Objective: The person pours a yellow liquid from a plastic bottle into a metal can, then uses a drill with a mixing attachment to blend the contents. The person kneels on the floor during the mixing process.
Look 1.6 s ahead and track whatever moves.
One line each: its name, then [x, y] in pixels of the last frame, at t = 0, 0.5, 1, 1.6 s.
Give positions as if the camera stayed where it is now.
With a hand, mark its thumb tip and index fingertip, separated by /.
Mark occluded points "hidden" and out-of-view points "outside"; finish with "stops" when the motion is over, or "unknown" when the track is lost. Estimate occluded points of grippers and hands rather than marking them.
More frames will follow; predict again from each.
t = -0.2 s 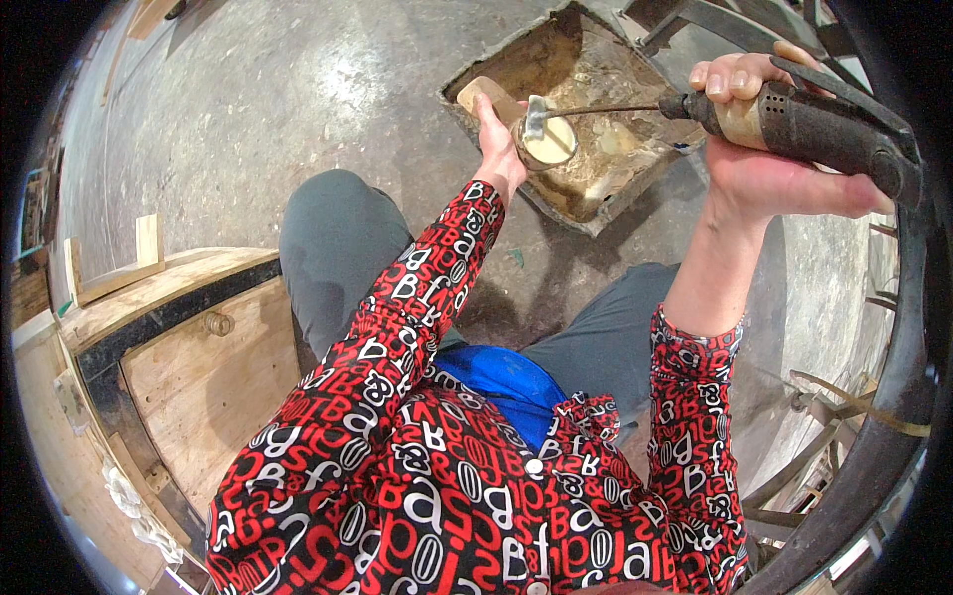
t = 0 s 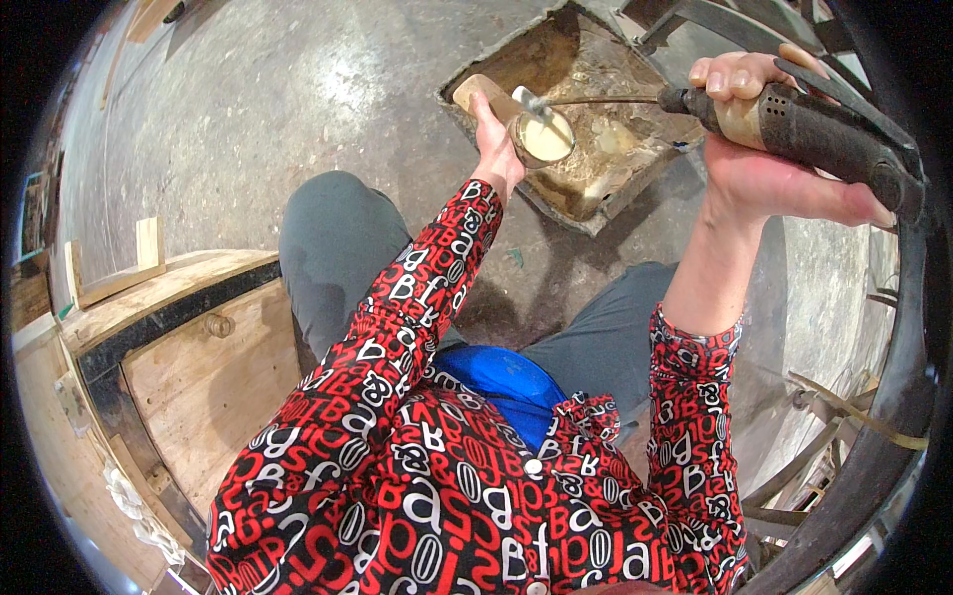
metal can with wooden handle: [536, 132] [538, 131] [454, 81] [493, 107]
black drill-like tool with long rod: [748, 118] [774, 120] [753, 131] [664, 193]
left hand: [472, 89]/[522, 94] [470, 92]/[520, 95] [375, 93]/[418, 68] [421, 78]/[472, 73]
right hand: [877, 266]/[786, 52] [892, 277]/[828, 78] [842, 209]/[793, 101] [707, 190]/[685, 189]

